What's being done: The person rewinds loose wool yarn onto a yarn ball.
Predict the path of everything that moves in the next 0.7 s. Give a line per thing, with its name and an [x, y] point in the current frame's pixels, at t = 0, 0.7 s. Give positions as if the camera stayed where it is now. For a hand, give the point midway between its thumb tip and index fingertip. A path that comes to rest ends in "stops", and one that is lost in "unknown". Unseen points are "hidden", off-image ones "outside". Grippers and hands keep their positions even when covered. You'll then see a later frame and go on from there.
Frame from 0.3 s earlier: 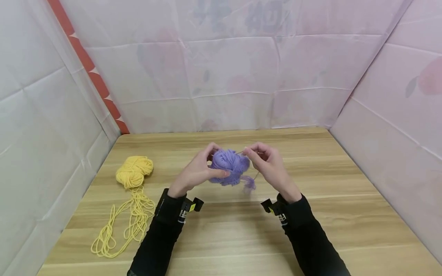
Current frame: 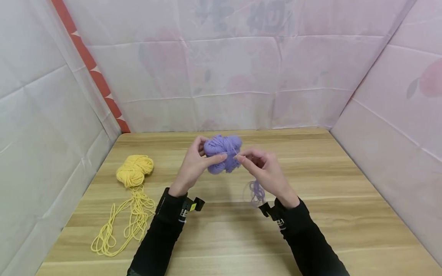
purple yarn ball: [223, 153] [199, 132]
left hand: [225, 151] [200, 129]
right hand: [245, 161] [235, 175]

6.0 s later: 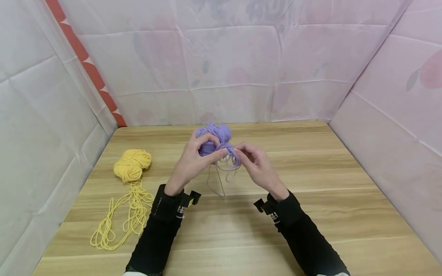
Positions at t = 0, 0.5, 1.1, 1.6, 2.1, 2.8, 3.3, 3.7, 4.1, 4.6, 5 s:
purple yarn ball: [214, 141] [220, 146] [220, 146] [219, 144] [221, 146] [216, 143] [217, 143] [208, 138] [191, 133] [211, 141] [219, 145]
left hand: [229, 150] [233, 156] [231, 155] [230, 156] [232, 157] [228, 155] [227, 154] [220, 146] [204, 138] [227, 150] [234, 158]
right hand: [240, 154] [238, 158] [239, 158] [244, 154] [237, 160] [240, 158] [239, 159] [243, 159] [261, 146] [257, 145] [250, 145]

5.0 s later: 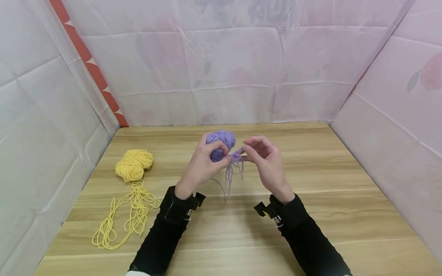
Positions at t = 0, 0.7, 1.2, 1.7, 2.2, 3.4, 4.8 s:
purple yarn ball: [220, 146] [223, 147] [221, 147] [204, 140] [180, 130] [208, 139] [205, 139]
left hand: [235, 159] [233, 160] [229, 155] [213, 143] [191, 132] [220, 141] [217, 143]
right hand: [251, 146] [255, 143] [248, 154] [276, 140] [265, 167] [240, 158] [260, 143]

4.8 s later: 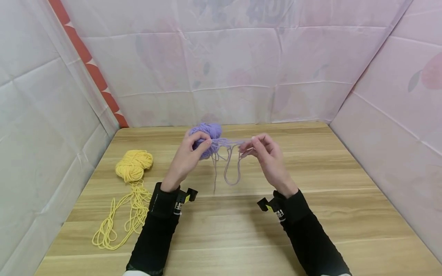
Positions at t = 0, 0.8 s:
purple yarn ball: [205, 140] [183, 134]
left hand: [217, 143] [191, 133]
right hand: [259, 143] [341, 132]

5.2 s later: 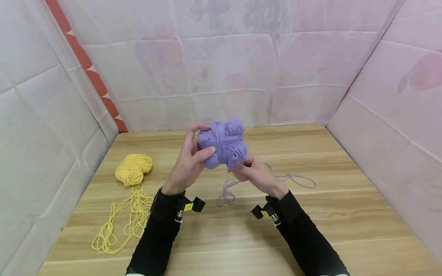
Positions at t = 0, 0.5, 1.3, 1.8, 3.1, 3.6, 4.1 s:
purple yarn ball: [223, 143] [234, 171] [213, 141] [223, 149] [209, 140] [211, 137] [231, 168]
left hand: [217, 140] [239, 163] [211, 136] [219, 142] [206, 135] [204, 134] [235, 161]
right hand: [240, 170] [257, 152] [236, 170] [241, 168] [238, 168] [234, 170] [251, 161]

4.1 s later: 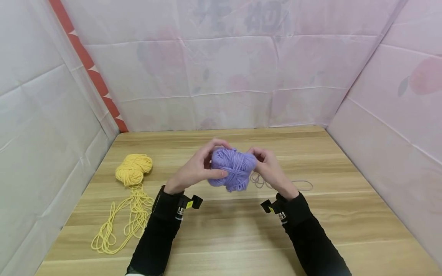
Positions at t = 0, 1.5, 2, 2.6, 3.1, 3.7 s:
purple yarn ball: [232, 169] [219, 142] [229, 174] [211, 146] [203, 133] [230, 169]
left hand: [236, 161] [215, 136] [238, 167] [212, 139] [197, 131] [233, 158]
right hand: [252, 162] [239, 170] [252, 162] [248, 167] [239, 178] [249, 163]

